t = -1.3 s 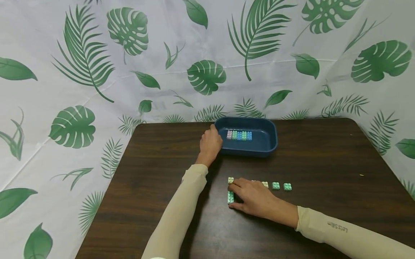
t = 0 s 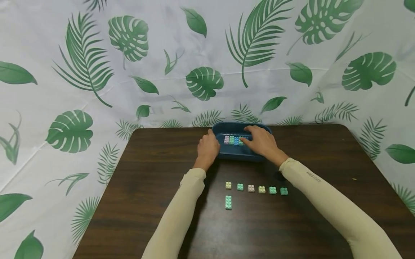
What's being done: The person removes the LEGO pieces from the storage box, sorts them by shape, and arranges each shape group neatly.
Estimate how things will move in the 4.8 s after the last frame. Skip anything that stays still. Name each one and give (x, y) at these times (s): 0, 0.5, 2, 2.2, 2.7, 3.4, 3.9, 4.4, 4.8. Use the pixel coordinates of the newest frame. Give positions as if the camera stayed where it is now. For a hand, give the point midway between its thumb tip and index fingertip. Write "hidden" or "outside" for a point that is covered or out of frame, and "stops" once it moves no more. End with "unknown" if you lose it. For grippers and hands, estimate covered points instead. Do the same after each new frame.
blue 2x4 LEGO brick: (246, 140) (246, 140) (245, 177) (242, 193) (241, 202) stops
right hand: (244, 135) (245, 139) (244, 180) (242, 193) (240, 202) (241, 195) (245, 146) (242, 135) (242, 138)

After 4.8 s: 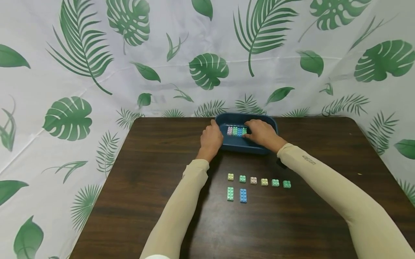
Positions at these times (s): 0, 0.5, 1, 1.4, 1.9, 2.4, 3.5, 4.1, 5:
mint green 2x4 LEGO brick: (244, 132) (245, 132) (248, 132) (252, 134) (257, 158) (258, 185) (256, 196) stops
right hand: (246, 131) (246, 132) (249, 133) (253, 135) (258, 160) (259, 186) (257, 198) (257, 196) (251, 132)

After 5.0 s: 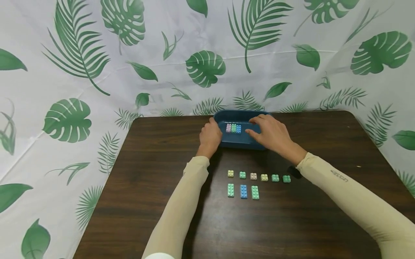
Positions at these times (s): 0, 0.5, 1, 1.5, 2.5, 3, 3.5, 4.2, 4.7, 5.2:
blue 2x4 LEGO brick: (239, 129) (239, 129) (238, 129) (240, 129) (267, 163) (269, 191) (269, 195) stops
right hand: (249, 128) (243, 128) (240, 130) (241, 129) (268, 164) (271, 192) (270, 195) (266, 172) (249, 131) (235, 123)

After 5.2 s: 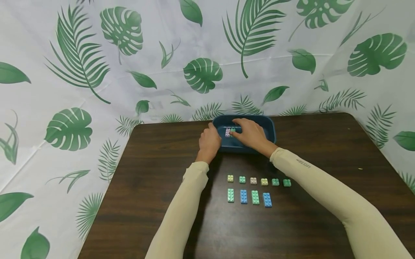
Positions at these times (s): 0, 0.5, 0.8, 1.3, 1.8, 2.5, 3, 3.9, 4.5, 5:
mint green 2x4 LEGO brick: (233, 131) (233, 131) (232, 132) (235, 131) (255, 152) (279, 190) (279, 198) stops
right hand: (233, 127) (231, 130) (232, 132) (235, 131) (256, 153) (279, 191) (279, 199) (258, 181) (232, 146) (230, 128)

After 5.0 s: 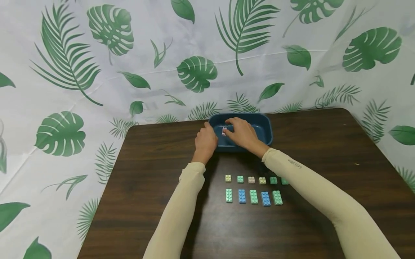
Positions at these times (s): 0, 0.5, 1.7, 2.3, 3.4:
pink 2x4 LEGO brick: (224, 132) (224, 132) (236, 128) (275, 170) (290, 196)
right hand: (226, 127) (224, 130) (236, 129) (275, 172) (290, 197)

